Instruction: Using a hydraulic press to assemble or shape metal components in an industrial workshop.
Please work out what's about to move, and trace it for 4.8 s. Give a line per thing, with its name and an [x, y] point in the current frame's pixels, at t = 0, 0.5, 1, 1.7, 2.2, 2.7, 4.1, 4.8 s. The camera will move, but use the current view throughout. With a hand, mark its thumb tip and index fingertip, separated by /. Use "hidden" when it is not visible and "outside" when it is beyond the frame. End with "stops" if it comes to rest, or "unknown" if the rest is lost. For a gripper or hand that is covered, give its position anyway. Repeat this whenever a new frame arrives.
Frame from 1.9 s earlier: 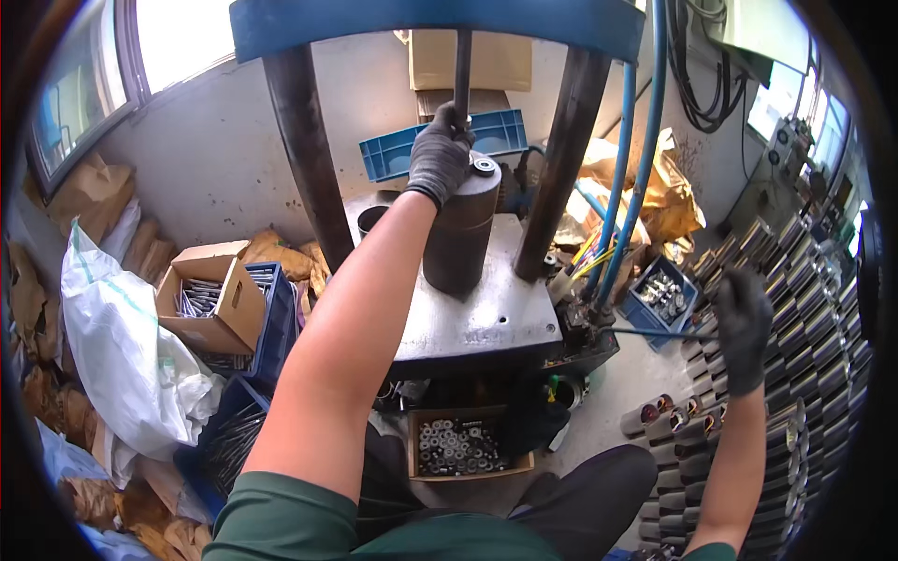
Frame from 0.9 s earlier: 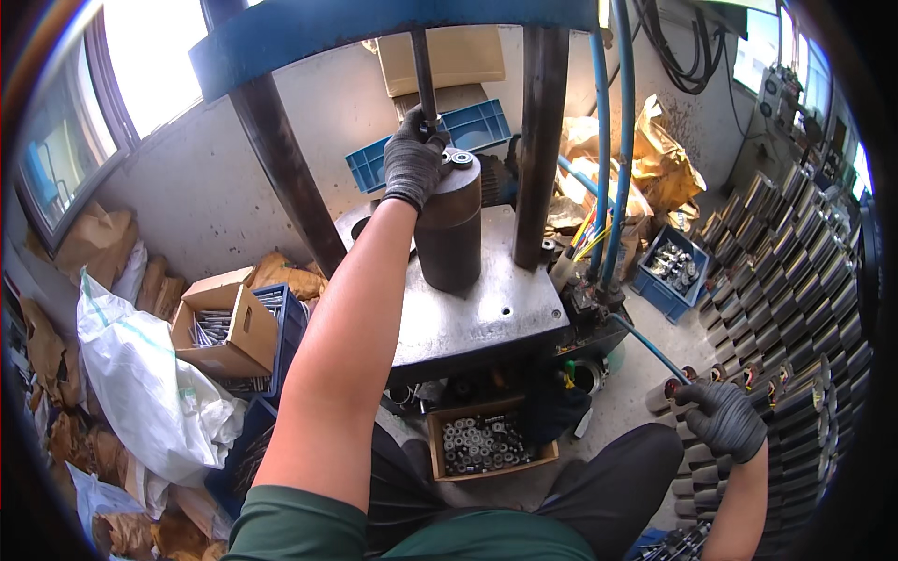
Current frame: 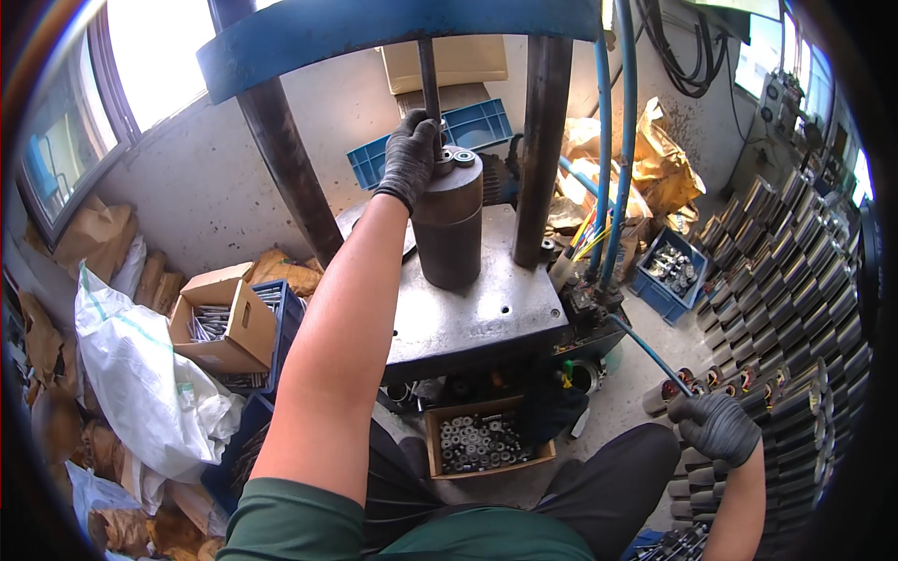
blue press lever with ball knob: [651, 352] [651, 353] [659, 337] [664, 272] [673, 278] [672, 303] [642, 332] [681, 350]
left hand: [432, 121]/[439, 117] [430, 126]/[441, 122] [430, 128]/[442, 125] [404, 117]/[407, 108] [546, 378]/[564, 356] [525, 445]/[534, 436] [488, 441]/[488, 430] [509, 382]/[511, 352]
right hand: [687, 418]/[681, 409] [685, 422]/[680, 415] [713, 349]/[710, 339] [692, 174]/[696, 176] [697, 201]/[696, 171] [689, 226]/[695, 230] [664, 336]/[670, 320] [511, 406]/[512, 380]

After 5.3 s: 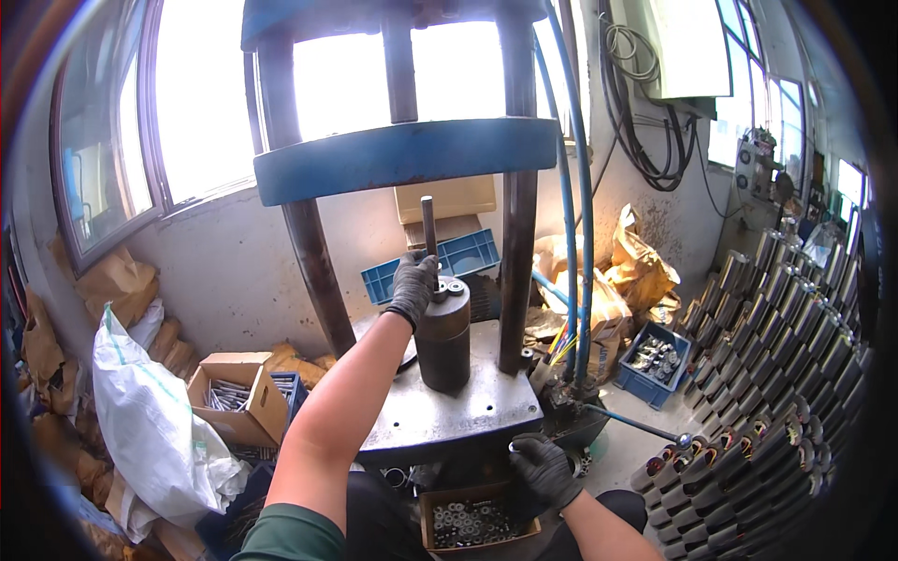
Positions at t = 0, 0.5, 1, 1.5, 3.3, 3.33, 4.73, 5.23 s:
blue press lever with ball knob: [636, 425] [636, 425] [636, 425] [636, 425] [619, 431] [618, 431] [628, 390] [614, 433]
steel pressing tube: [429, 229] [432, 230] [434, 230] [388, 243] [442, 206] stops
small metal washer: [512, 447] [506, 373] [458, 283] [463, 287] hidden hidden hidden hidden
left hand: [434, 254]/[426, 251] [450, 265]/[442, 264] [453, 263]/[443, 266] [431, 255]/[430, 257] [457, 231]/[451, 236] stops
right hand: [513, 458]/[516, 447] [507, 383]/[508, 373] [458, 290]/[461, 281] [452, 293]/[462, 275] [645, 496]/[648, 491] [644, 490]/[644, 484] [653, 342]/[662, 319] [639, 490]/[638, 485]

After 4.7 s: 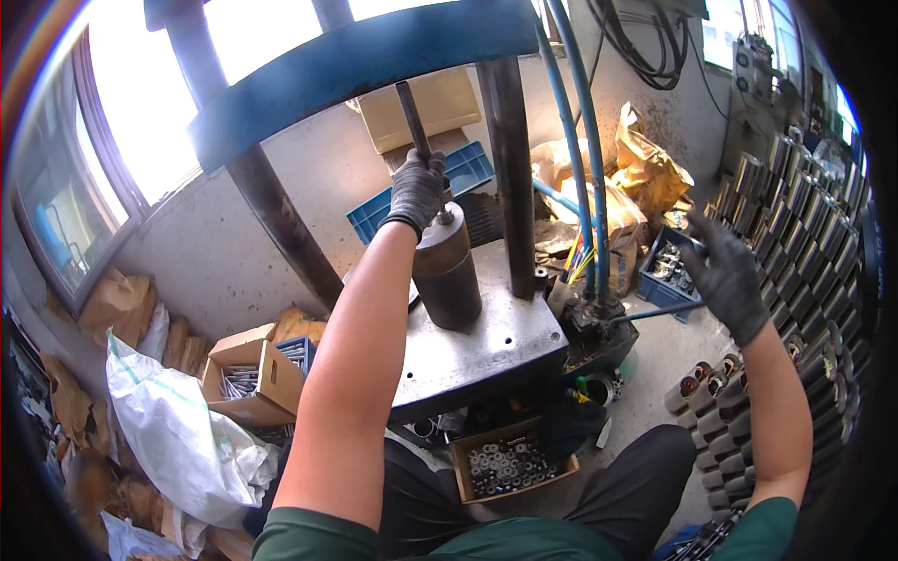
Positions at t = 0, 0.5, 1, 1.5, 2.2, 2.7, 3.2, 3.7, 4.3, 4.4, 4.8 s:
blue press lever with ball knob: [662, 311] [649, 360] [654, 355] [650, 353] [661, 284] [662, 314] [671, 347] stops
steel pressing tube: [414, 121] [413, 124] [420, 126] [417, 126] [419, 123] [399, 298] [428, 332] stops
rotor shaft assembly: [443, 213] [442, 213] [449, 212] [445, 214] [449, 214] [482, 348] [492, 372] [525, 433] [596, 428] [658, 452] [767, 517]
left hand: [439, 151]/[434, 160] [439, 153]/[434, 161] [442, 153]/[437, 161] [442, 154]/[435, 160] [443, 157]/[439, 161] [451, 326]/[475, 319] [460, 339]/[477, 352] [543, 434]/[539, 423] [555, 414]/[563, 395] [559, 413]/[568, 398] [568, 435]/[572, 427]
right hand: [686, 254]/[692, 226] [679, 426]/[677, 419] [688, 407]/[683, 397] [687, 406]/[684, 397] [659, 191]/[679, 202] [686, 259]/[697, 259] [642, 387]/[637, 376] [550, 416]/[533, 428] [631, 408]/[614, 419] [692, 427]/[677, 432] [753, 519]/[773, 495]

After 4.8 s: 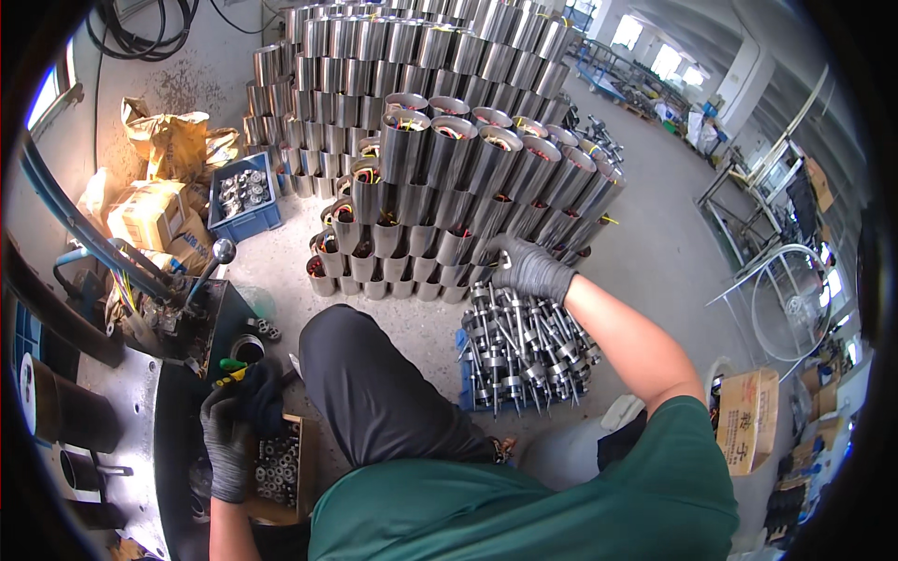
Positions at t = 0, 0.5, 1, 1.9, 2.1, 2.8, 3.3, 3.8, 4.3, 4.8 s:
rotor shaft assembly: [502, 262] [503, 290] [510, 298] hidden hidden hidden hidden hidden hidden hidden
left hand: [243, 420]/[237, 411] [237, 419]/[247, 427] [258, 421]/[264, 418] [239, 424]/[236, 421] [162, 452]/[161, 447] outside outside outside outside outside
right hand: [487, 280]/[485, 247] [487, 285]/[499, 275] [494, 309]/[497, 285] [487, 304]/[499, 285] [476, 285]/[476, 270] [203, 376]/[203, 384] [228, 377]/[228, 372] [227, 366]/[240, 359] [236, 360]/[240, 358] [240, 353]/[244, 353]

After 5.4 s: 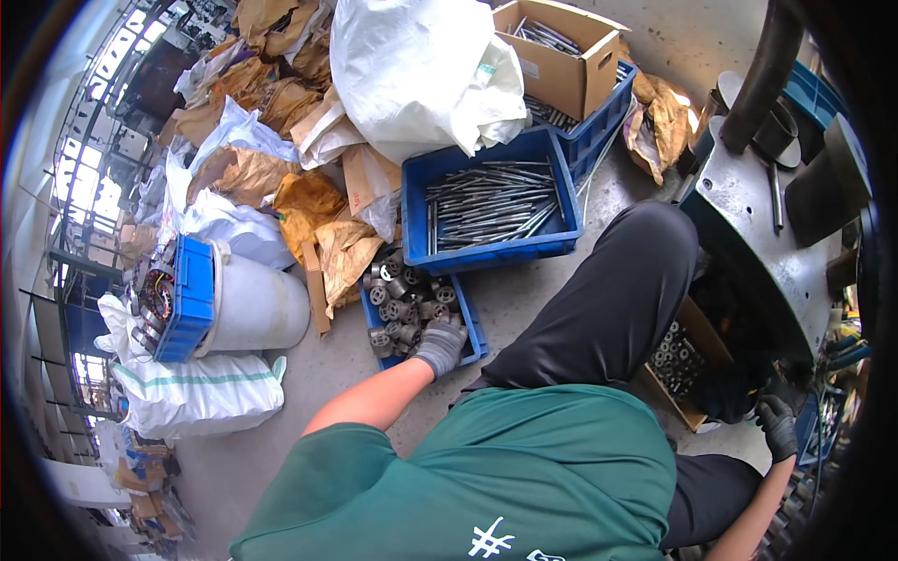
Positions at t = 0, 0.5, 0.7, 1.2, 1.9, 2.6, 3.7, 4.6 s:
left hand: [458, 349]/[458, 332] [458, 330]/[458, 328] [456, 328]/[455, 328] [453, 328]/[450, 323] [441, 332]/[439, 321] [409, 317]/[403, 306] [722, 190]/[719, 174] [729, 192]/[726, 183]

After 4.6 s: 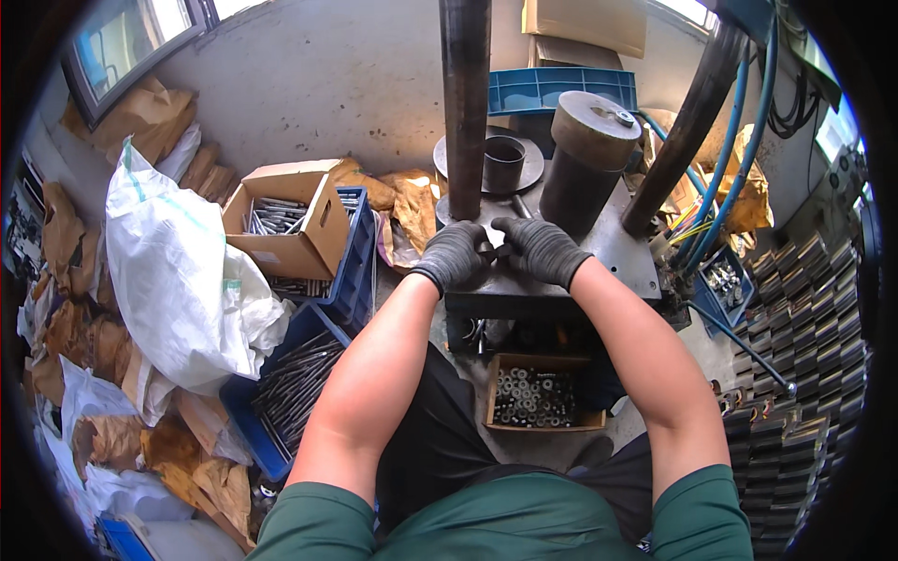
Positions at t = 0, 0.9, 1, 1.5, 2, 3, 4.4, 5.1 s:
round metal rotor core: [481, 248] [476, 226] [510, 233] [594, 309] [602, 318] hidden [607, 344] [618, 349]
dark blue rag: [600, 384] [600, 384] [600, 384] [600, 384] [664, 394] [628, 336] [672, 344] [657, 356]
left hand: [486, 254]/[481, 246] [487, 234]/[478, 213] [519, 242]/[512, 218] [598, 322]/[585, 302] [607, 327]/[596, 311] [623, 351]/[628, 328] [613, 359]/[615, 337] [623, 363]/[623, 346]
right hand: [513, 252]/[502, 223] [538, 288]/[542, 259] [580, 369]/[580, 352] [610, 384]/[611, 377] [695, 365]/[694, 362] [622, 340]/[616, 329] [667, 342]/[654, 330] [647, 341]/[634, 336]

